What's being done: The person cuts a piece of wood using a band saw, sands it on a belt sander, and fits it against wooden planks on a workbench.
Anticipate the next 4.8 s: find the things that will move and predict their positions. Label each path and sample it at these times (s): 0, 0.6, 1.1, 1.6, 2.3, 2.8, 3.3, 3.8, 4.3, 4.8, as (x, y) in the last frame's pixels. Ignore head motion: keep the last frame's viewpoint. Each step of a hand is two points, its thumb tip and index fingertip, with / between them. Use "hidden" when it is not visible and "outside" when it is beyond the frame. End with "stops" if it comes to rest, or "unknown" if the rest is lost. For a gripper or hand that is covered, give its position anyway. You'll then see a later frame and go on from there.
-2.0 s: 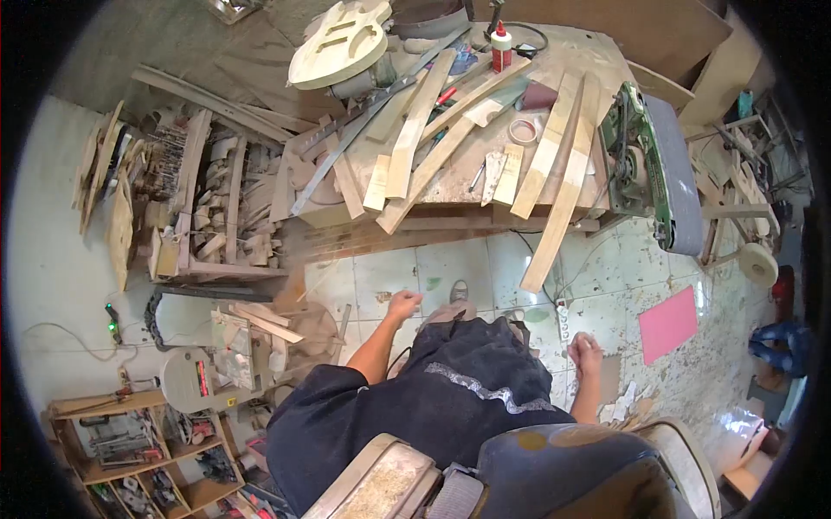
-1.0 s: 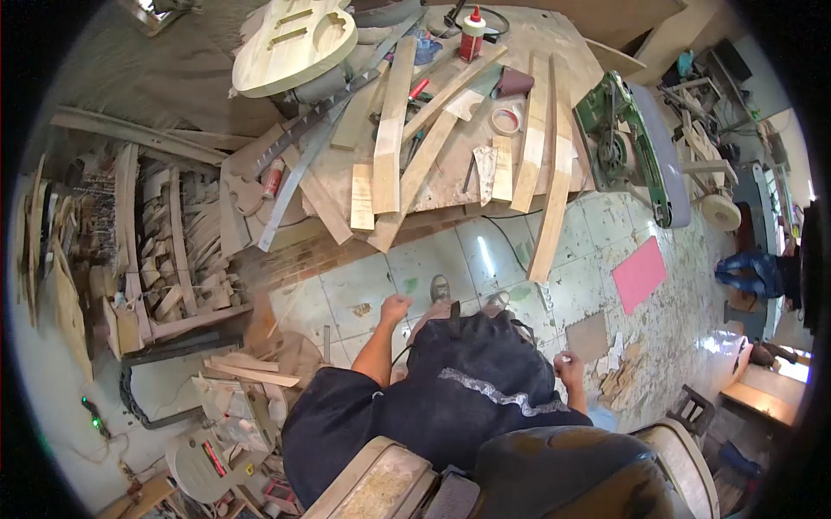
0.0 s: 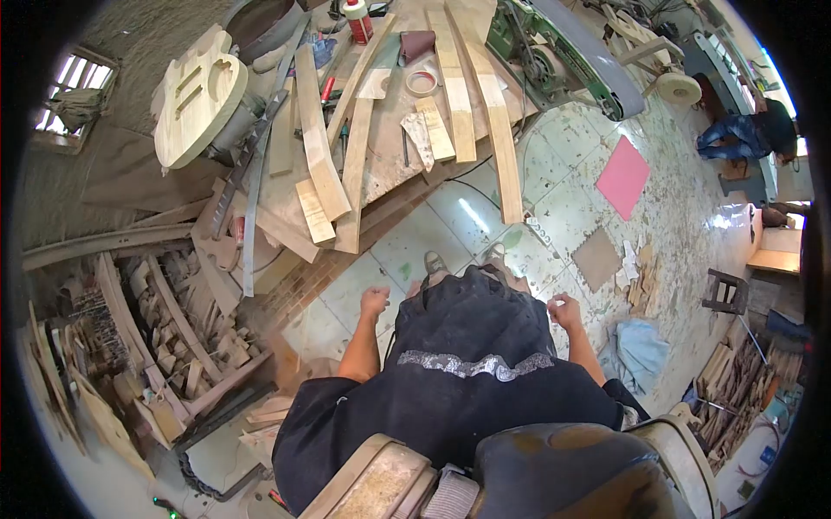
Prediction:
small wooden block: (557, 304) (559, 296) (572, 306) (609, 284) (613, 278) (657, 191) (611, 59) stops
left hand: (388, 286)/(386, 293) (394, 286)/(391, 291) (402, 284)/(399, 289) (450, 296)/(446, 299) (439, 287)/(436, 290) (445, 286)/(440, 290) (473, 283)/(468, 285) (474, 285)/(469, 288) (470, 299)/(466, 302) (463, 287)/(458, 291)
right hand: (548, 304)/(552, 301) (550, 299)/(554, 295) (564, 306)/(567, 303) (603, 285)/(603, 284) (608, 279)/(609, 277) (656, 190)/(657, 182) (611, 61)/(608, 52) (609, 62)/(609, 57) stops

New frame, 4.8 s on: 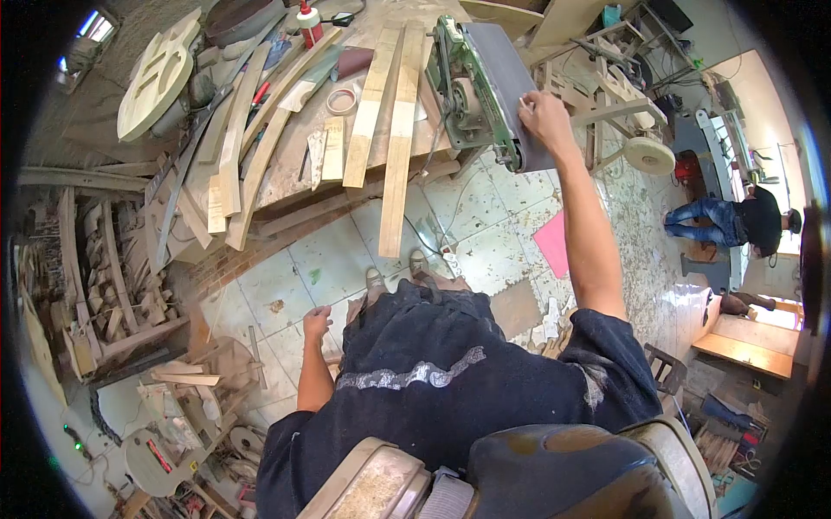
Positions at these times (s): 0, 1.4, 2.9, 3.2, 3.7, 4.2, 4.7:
small wooden block: (526, 105) (523, 105) (526, 317) (506, 284) (420, 240) (526, 294) (499, 344)
left hand: (329, 306)/(327, 308) (331, 316)/(327, 317) (311, 287)/(308, 286) (309, 280)/(304, 279) (292, 301)/(290, 301) (317, 318)/(313, 318) (305, 284)/(302, 282)
right hand: (524, 105)/(526, 100) (521, 108)/(522, 102) (536, 326)/(535, 313) (515, 288)/(514, 279) (428, 236)/(422, 228) (528, 292)/(525, 288) (503, 342)/(505, 338)

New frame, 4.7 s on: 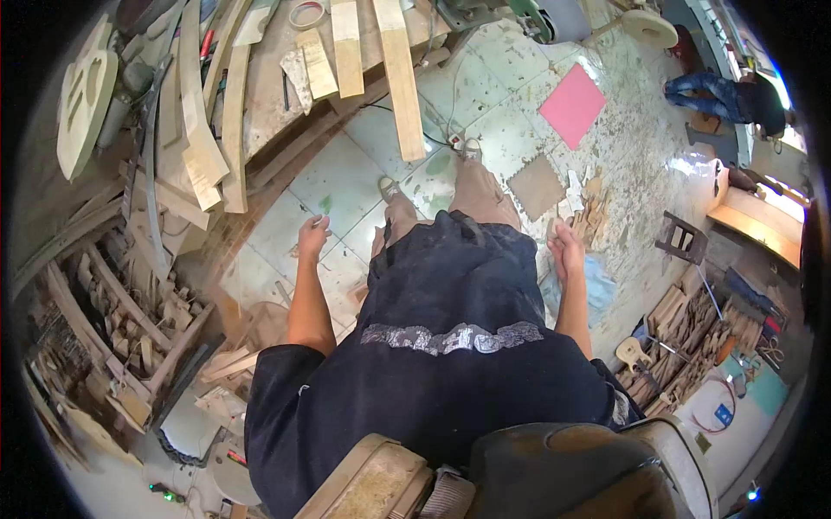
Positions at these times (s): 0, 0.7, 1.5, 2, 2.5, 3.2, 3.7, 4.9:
small wooden block: (554, 228) (495, 135) (407, 103) (252, 109) (266, 107) (273, 125) (275, 134) (280, 134)
long wooden plank with a pale band: (193, 99) (193, 99) (187, 72) (174, 76) (269, 34) (281, 47) (278, 47) (287, 45)
left hand: (328, 218)/(322, 217) (308, 233)/(309, 237) (208, 129)/(191, 139) (196, 166)/(178, 171) (257, 136)/(235, 133) (257, 128)/(260, 119) (257, 131)/(255, 114) (268, 127)/(271, 109)
right hand: (560, 226)/(558, 221) (502, 132)/(496, 124) (413, 99)/(410, 92) (252, 107)/(256, 93) (262, 106)/(274, 94) (270, 126)/(283, 113) (272, 139)/(283, 125) (279, 136)/(287, 129)

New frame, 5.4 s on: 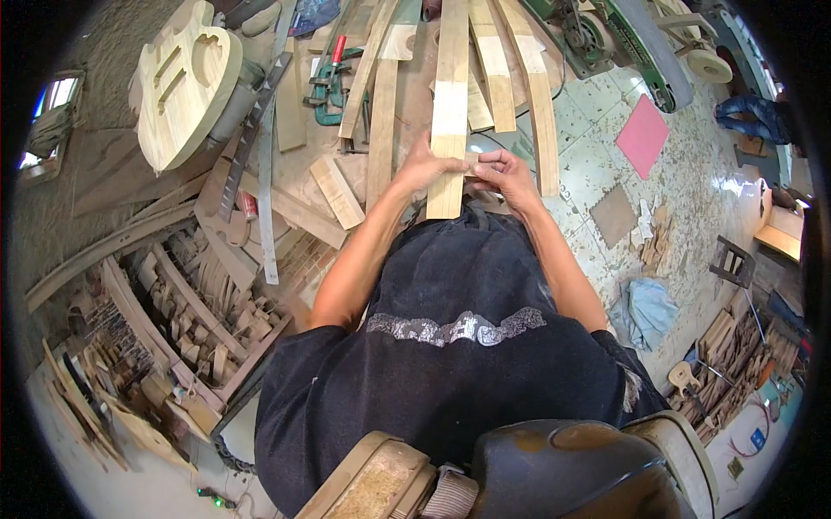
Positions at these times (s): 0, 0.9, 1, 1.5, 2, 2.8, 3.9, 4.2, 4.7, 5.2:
small wooden block: (473, 163) (475, 162) (476, 161) (475, 152) (470, 146) (504, 148) (534, 141) (539, 144) (524, 146) (484, 149)
left hand: (467, 167)/(454, 135) (470, 161)/(457, 130) (470, 161)/(459, 131) (465, 153)/(466, 136) (457, 149)/(464, 134) (463, 146)/(465, 131) (463, 147)/(464, 132) (463, 148)/(464, 134) (463, 146)/(466, 135) (472, 151)/(472, 135)
right hand: (478, 166)/(477, 159) (484, 157)/(478, 161) (485, 156)/(479, 160) (504, 147)/(492, 147) (493, 147)/(484, 135) (508, 149)/(493, 130) (555, 132)/(511, 121) (556, 130)/(506, 121) (537, 133)/(496, 125) (494, 140)/(478, 135)

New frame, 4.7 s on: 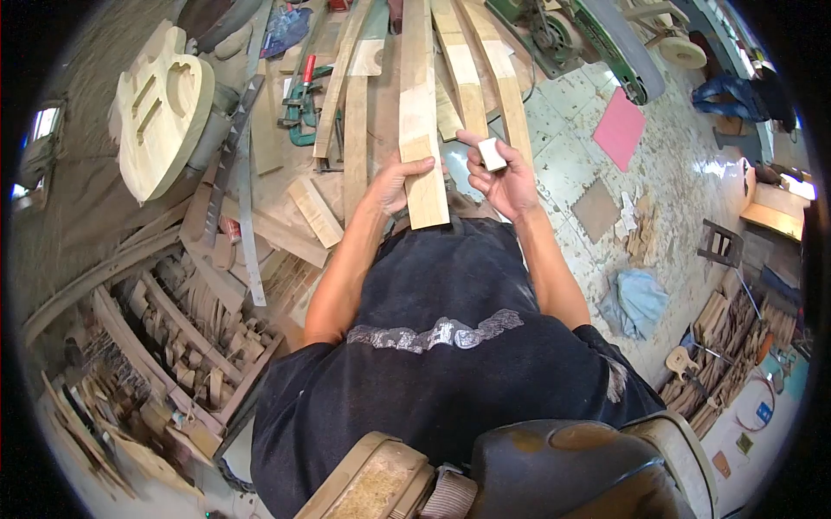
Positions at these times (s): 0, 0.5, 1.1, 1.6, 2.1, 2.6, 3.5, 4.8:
small wooden block: (492, 154) (453, 160) (455, 160) (499, 162) (616, 179) (659, 181) (688, 110) (627, 35)
long wooden plank with a pale band: (417, 82) (419, 82) (422, 81) (414, 81) (413, 87) (429, 90) (434, 86) (408, 92)
left hand: (433, 160)/(436, 148) (441, 164)/(442, 147) (451, 166)/(444, 147) (428, 165)/(421, 149) (404, 157)/(402, 153) (420, 151)/(424, 160) (430, 152)/(432, 157) (402, 142)/(395, 158)
right hand: (504, 140)/(463, 136) (462, 151)/(447, 146) (462, 156)/(452, 153) (504, 155)/(500, 155) (631, 178)/(617, 168) (668, 183)/(661, 173) (692, 114)/(689, 103) (628, 34)/(628, 30)

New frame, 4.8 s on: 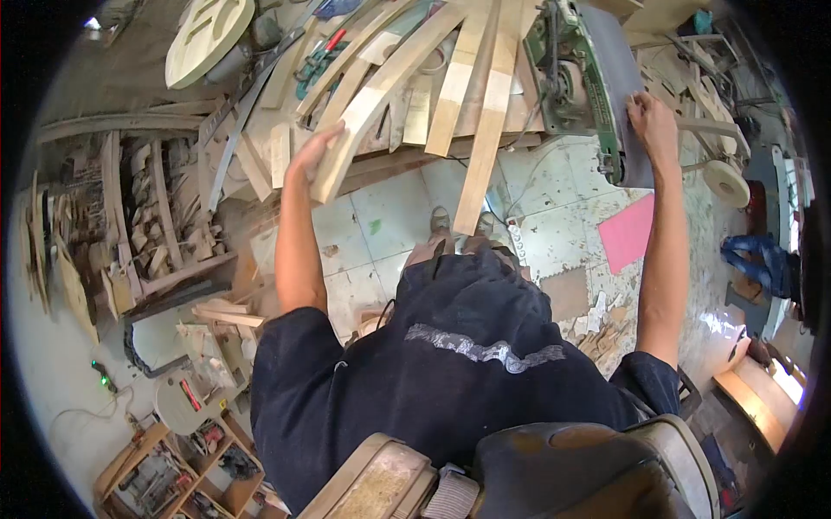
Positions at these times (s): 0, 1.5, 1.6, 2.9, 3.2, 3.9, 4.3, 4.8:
small wooden block: (632, 104) hidden hidden (637, 112) (634, 112) (635, 132) (641, 196) (595, 204)
long wooden plank with a pale band: (377, 86) (422, 100) (424, 100) (435, 97) stops
left hand: (343, 123)/(346, 138) (415, 157)/(408, 161) (418, 156)/(410, 161) (418, 159)/(424, 163) (418, 159)/(426, 162) (414, 157)/(421, 161) (418, 158)/(423, 162) (423, 160)/(430, 163)
right hand: (632, 101)/(638, 100) (631, 89)/(636, 86) (630, 89)/(635, 87) (637, 115)/(639, 110) (635, 115)/(638, 112) (639, 131)/(641, 126) (647, 210)/(652, 171) (595, 222)/(609, 193)

